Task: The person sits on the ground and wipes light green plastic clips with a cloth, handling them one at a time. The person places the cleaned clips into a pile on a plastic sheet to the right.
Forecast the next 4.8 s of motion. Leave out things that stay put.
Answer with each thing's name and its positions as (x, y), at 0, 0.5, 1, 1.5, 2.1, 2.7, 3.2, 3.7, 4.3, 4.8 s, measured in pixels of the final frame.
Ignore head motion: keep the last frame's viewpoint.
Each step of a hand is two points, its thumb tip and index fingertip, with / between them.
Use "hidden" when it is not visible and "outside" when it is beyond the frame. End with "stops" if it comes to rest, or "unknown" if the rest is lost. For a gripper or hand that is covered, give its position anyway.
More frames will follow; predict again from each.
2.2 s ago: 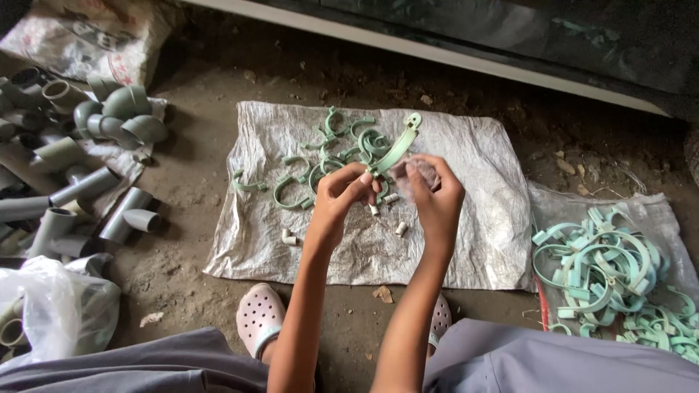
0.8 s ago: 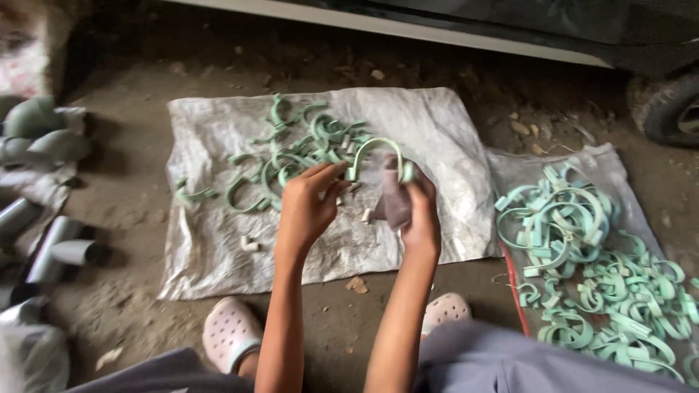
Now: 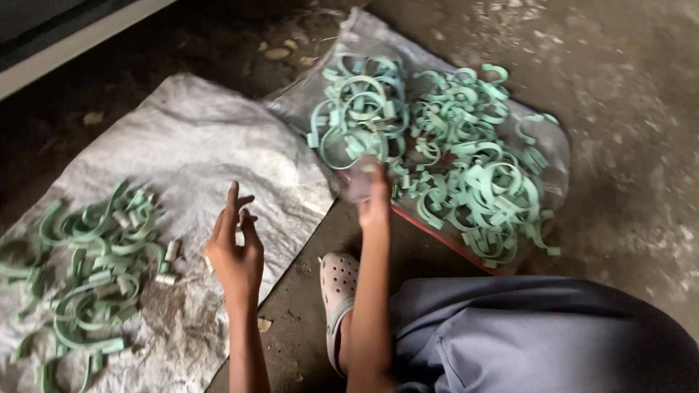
pink cloth: (360, 180) (360, 144) (82, 144) (98, 223) (28, 191) outside outside outside outside outside
light green plastic clip: (364, 140) (328, 136) hidden hidden hidden hidden hidden hidden hidden hidden
light green plastic clip: hidden hidden hidden (124, 248) (56, 197) outside outside outside outside outside
left hand: (242, 211)/(234, 182) (256, 235)/(248, 195) (251, 276)/(256, 230) (218, 275)/(187, 249) (43, 306)/outside outside outside outside outside outside
right hand: (370, 165)/(367, 165) (384, 129)/(371, 124) (100, 143)/(99, 106) (143, 238)/(134, 239) (82, 230)/(79, 213) outside outside outside outside outside

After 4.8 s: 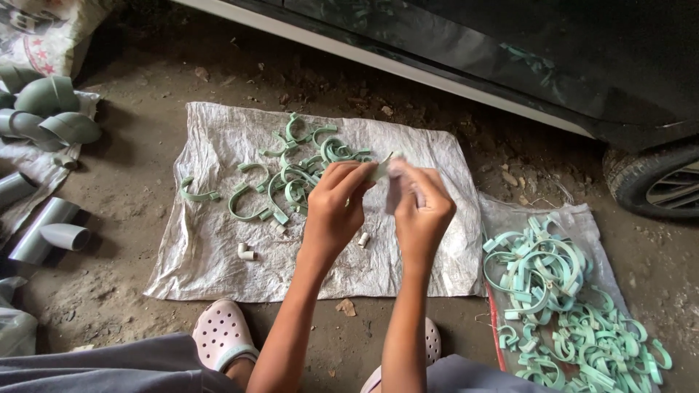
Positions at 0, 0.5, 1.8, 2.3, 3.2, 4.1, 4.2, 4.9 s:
pink cloth: (400, 188) (407, 196) (488, 241) (460, 210) (415, 190) (419, 200) (417, 208) (459, 197)
light green plastic clip: (381, 169) (390, 173) (436, 239) (417, 223) (355, 182) (385, 194) (393, 201) (395, 181)
left hand: (368, 176)/(377, 166) (375, 180)/(384, 171) (407, 238)/(411, 215) (428, 244)/(424, 210) (371, 184)/(361, 172) (389, 199)/(387, 186) (402, 210)/(400, 192) (377, 193)/(376, 176)
right hand: (403, 174)/(393, 172) (408, 175)/(402, 164) (492, 242)/(506, 214) (459, 206)/(476, 183) (418, 188)/(413, 170) (443, 184)/(436, 168) (433, 187)/(433, 174) (481, 187)/(487, 171)

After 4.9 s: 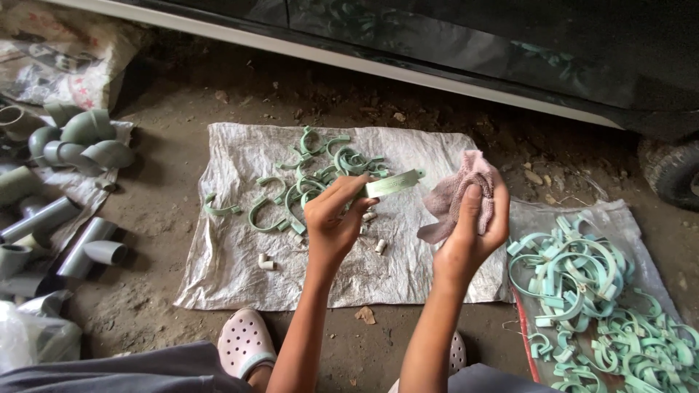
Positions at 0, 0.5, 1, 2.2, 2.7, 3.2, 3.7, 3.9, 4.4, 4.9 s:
pink cloth: (459, 196) (402, 191) (393, 187) (381, 182) (384, 183) (394, 189) (412, 197) (425, 211) (408, 206) (434, 207)
light green plastic clip: (393, 183) (376, 184) (373, 183) (371, 185) (379, 188) (387, 190) (399, 197) (390, 195) (387, 169) (395, 174)
left hand: (377, 196)/(374, 179) (371, 183)/(373, 176) (374, 185)/(376, 178) (369, 185)/(370, 177) (375, 194)/(380, 195) (382, 194)/(384, 189) (388, 200)/(392, 190) (390, 200)/(388, 175) (398, 194)/(383, 158) (393, 192)/(387, 173)
right hand: (479, 185)/(486, 168) (398, 193)/(387, 187) (402, 188)/(389, 182) (392, 183)/(386, 168) (390, 186)/(384, 169) (398, 183)/(390, 166) (420, 180)/(412, 163) (418, 195)/(413, 178) (404, 189)/(412, 184) (458, 182)/(456, 179)

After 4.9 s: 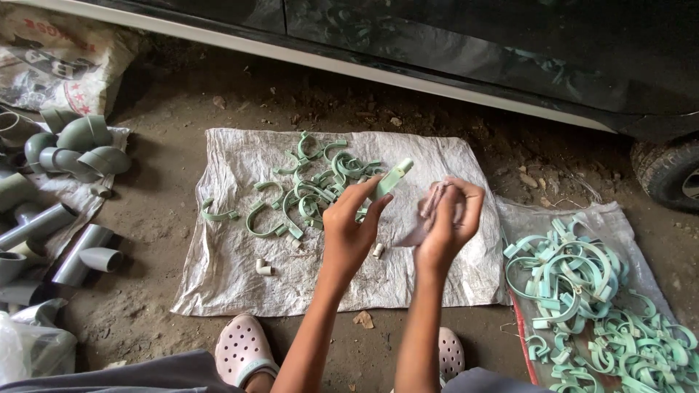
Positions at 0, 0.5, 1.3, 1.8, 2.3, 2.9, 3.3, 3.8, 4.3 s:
pink cloth: (430, 212) (391, 194) (396, 192) (405, 182) (412, 185) (473, 197) (428, 195) (413, 199) (402, 206)
light green plastic clip: (391, 179) (396, 177) (375, 178) (384, 190) (391, 197) (379, 186) (382, 195) (358, 188) (349, 185)
left hand: (390, 197)/(383, 179) (377, 195)/(385, 200) (358, 189)/(362, 182) (383, 198)/(390, 195) (377, 203)/(390, 194) (378, 196)/(377, 180) (385, 198)/(389, 187) (357, 181)/(367, 179) (332, 178)/(336, 154)
right hand: (453, 187)/(451, 184) (400, 188)/(399, 187) (401, 185)/(391, 184) (394, 178)/(400, 173) (390, 185)/(394, 160) (467, 197)/(476, 170) (414, 193)/(418, 174) (401, 188)/(398, 180) (379, 202)/(386, 186)

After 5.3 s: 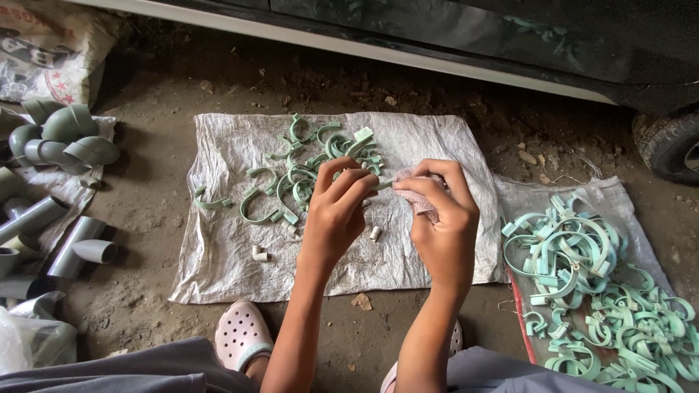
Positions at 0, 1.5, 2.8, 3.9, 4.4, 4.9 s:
pink cloth: (418, 192) (458, 180) (417, 180) (419, 197) (442, 195) (434, 196)
light green plastic clip: (363, 170) (402, 187) (369, 177) (372, 181) (388, 192) (390, 198)
left hand: (378, 184)/(378, 185) (391, 190)/(392, 188) (353, 177)/(363, 173) (379, 193)/(380, 175) (385, 206)/(383, 180) (393, 209)/(394, 188)
right hand: (412, 186)/(397, 187) (444, 170)/(444, 165) (432, 188)/(411, 168) (403, 184)/(408, 168) (426, 177)/(430, 170) (419, 180)/(420, 167)

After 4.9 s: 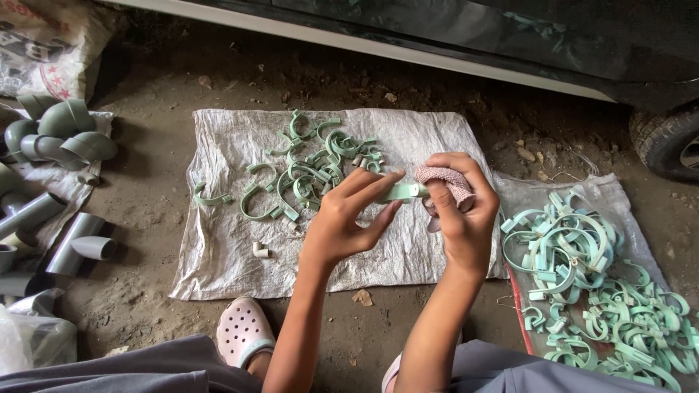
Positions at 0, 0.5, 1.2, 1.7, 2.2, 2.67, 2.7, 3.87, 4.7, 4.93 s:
pink cloth: (446, 190) (459, 192) (462, 195) (461, 199) (470, 191) (474, 191) (474, 191) (473, 194) (478, 192) (480, 191)
light green plastic clip: (401, 192) (414, 198) (418, 201) (418, 202) (427, 201) (430, 202) (430, 202) (428, 203) (434, 202) (436, 203)
left hand: (403, 203)/(405, 182) (406, 210)/(415, 192) (412, 212)/(418, 197) (415, 213)/(421, 198) (417, 213)/(427, 193) (421, 215)/(430, 196) (421, 215)/(430, 196) (420, 214)/(430, 195) (424, 215)/(435, 194) (428, 218)/(438, 198)
right hand: (431, 174)/(432, 161) (444, 177)/(445, 165) (447, 179)/(448, 169) (444, 181)/(447, 174) (456, 177)/(460, 166) (460, 174)/(464, 165) (460, 175)/(464, 165) (459, 177)/(462, 167) (465, 174)/(471, 164) (468, 175)/(472, 165)

